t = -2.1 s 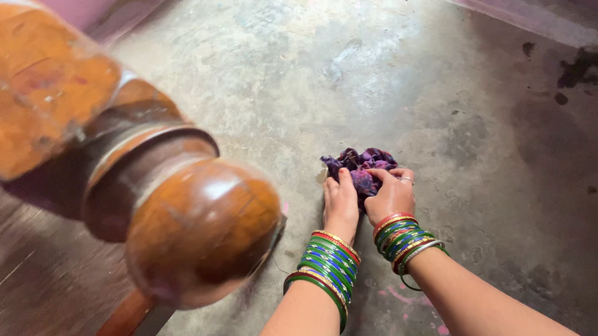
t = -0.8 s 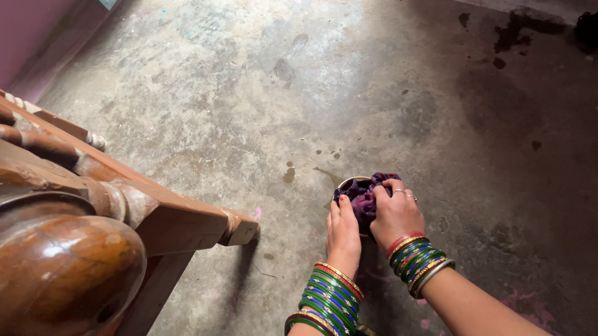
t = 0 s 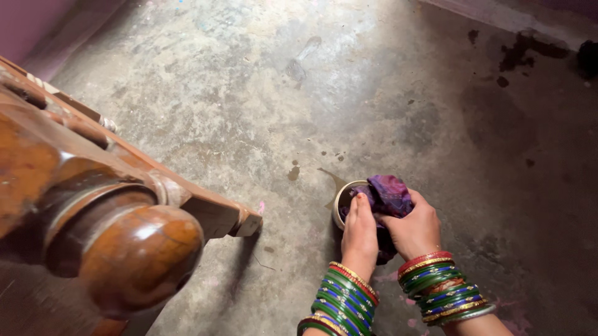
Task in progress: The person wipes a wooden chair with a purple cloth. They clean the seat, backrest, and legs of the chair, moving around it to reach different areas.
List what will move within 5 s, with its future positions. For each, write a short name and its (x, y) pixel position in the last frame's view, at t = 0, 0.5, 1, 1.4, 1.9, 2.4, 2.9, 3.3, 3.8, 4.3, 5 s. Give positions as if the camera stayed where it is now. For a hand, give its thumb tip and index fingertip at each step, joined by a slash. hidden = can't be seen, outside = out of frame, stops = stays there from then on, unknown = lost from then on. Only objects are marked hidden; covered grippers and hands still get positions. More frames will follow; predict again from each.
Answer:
purple cloth: (386, 199) (390, 207) (414, 211) (428, 217) (467, 235) (507, 234) (519, 225) (526, 225) (497, 271) outside hidden
left hand: (359, 195)/(364, 191) (374, 198)/(384, 202) (418, 221)/(388, 211) (452, 239)/(410, 219) (519, 265)/(449, 237) outside/(493, 239) outside/(505, 231) outside/(508, 230) (587, 308)/(482, 272) outside unknown
right hand: (378, 212)/(396, 191) (389, 224)/(398, 204) (412, 218)/(428, 207) (436, 233)/(452, 206) (490, 238)/(500, 215) (543, 235)/(548, 213) (552, 228)/(554, 203) (552, 237)/(563, 203) (567, 286)/(556, 256) outside/(504, 332) unknown

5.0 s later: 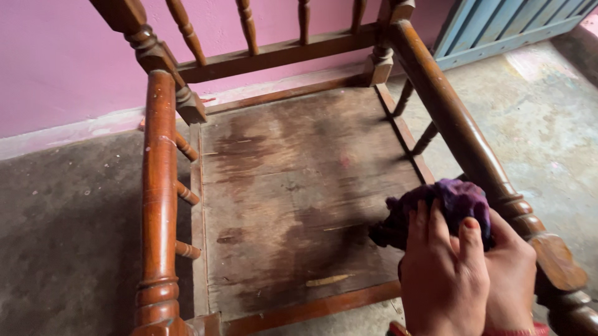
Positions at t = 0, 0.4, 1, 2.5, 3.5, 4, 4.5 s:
purple cloth: (444, 205) (385, 174) (357, 180) (352, 180) (333, 166) (339, 162) (312, 125)
left hand: (470, 218)/(433, 199) (398, 184)/(372, 172) (352, 198)/(337, 183) (325, 171)/(311, 161) (307, 158)/(297, 150) (303, 154)/(294, 146) (294, 124)/(284, 117)
right hand: (448, 233)/(467, 208) (389, 197)/(404, 175) (351, 214)/(353, 187) (338, 189)/(361, 166) (319, 179)/(326, 157) (335, 175)/(336, 159) (314, 128)/(316, 110)

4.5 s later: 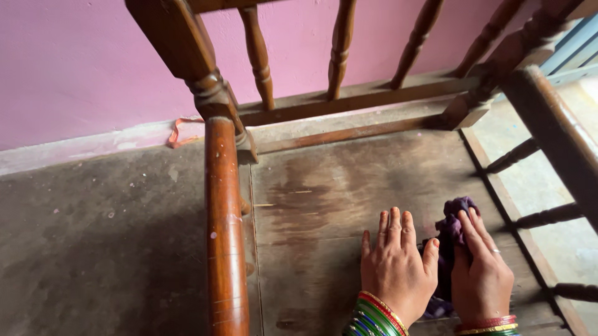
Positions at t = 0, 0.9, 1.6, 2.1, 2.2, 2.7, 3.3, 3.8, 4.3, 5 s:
purple cloth: (453, 233) outside outside outside outside outside outside outside outside outside
left hand: (435, 240)/(402, 211) (446, 75)/(402, 47) outside outside outside outside outside outside outside outside
right hand: (457, 239)/(462, 211) outside outside outside outside outside outside outside outside outside

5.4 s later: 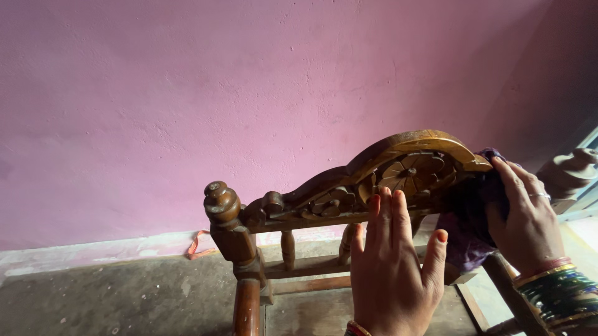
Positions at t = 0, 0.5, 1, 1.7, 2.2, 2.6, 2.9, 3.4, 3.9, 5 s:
purple cloth: (478, 201) (444, 156) (478, 176) (527, 200) (558, 184) (551, 192) (560, 189) (587, 224) (564, 180) (562, 238)
left hand: (438, 232)/(391, 193) (444, 215)/(392, 176) (488, 225)/(426, 178) (536, 248)/(467, 198) (555, 253)/(479, 205) (551, 256)/(478, 210) (550, 263)/(483, 217) (550, 265)/(487, 220) (548, 266)/(484, 220) (529, 267)/(472, 225)
right hand: (493, 203)/(498, 160) (450, 160)/(451, 115) (474, 197)/(486, 148) (526, 207)/(520, 170) (546, 197)/(558, 153) (540, 212)/(548, 172) (554, 225)/(564, 184) (594, 256)/(594, 218) (557, 186)/(568, 156) (570, 259)/(576, 224)

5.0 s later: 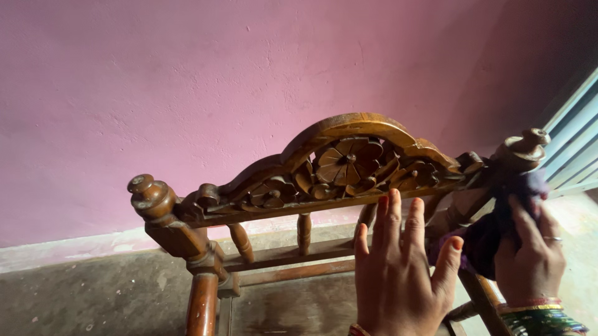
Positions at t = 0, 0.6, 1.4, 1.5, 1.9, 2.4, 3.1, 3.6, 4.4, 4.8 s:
purple cloth: (505, 213) (488, 169) (463, 220) (462, 223) (483, 235) (481, 200) (478, 219) (479, 205) (481, 231) (469, 229)
left hand: (451, 239)/(409, 201) (443, 240)/(404, 204) (435, 244)/(401, 213) (440, 245)/(404, 214) (447, 248)/(412, 218) (457, 252)/(421, 221) (455, 258)/(421, 231) (472, 263)/(434, 232) (494, 267)/(458, 232) (498, 273)/(464, 238)
right hand: (512, 234)/(517, 197) (474, 205)/(485, 167) (460, 238)/(490, 202) (453, 244)/(485, 206) (498, 253)/(502, 210) (472, 224)/(468, 190) (467, 250)/(454, 215) (470, 229)/(449, 196) (487, 249)/(479, 219) (462, 248)/(460, 224)

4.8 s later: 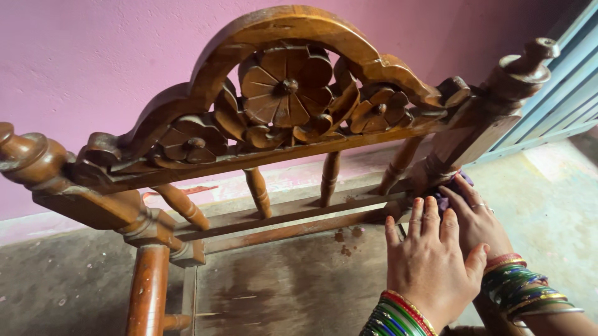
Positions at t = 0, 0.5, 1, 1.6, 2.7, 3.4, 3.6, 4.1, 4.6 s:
purple cloth: (453, 194) (468, 236) (497, 292) outside outside outside outside outside outside
left hand: (484, 247)/(444, 207) (485, 274)/(444, 231) outside/(467, 279) outside outside outside outside outside outside
right hand: (444, 216)/(443, 189) (458, 267)/(453, 229) (496, 323)/(487, 280) outside outside outside outside outside outside

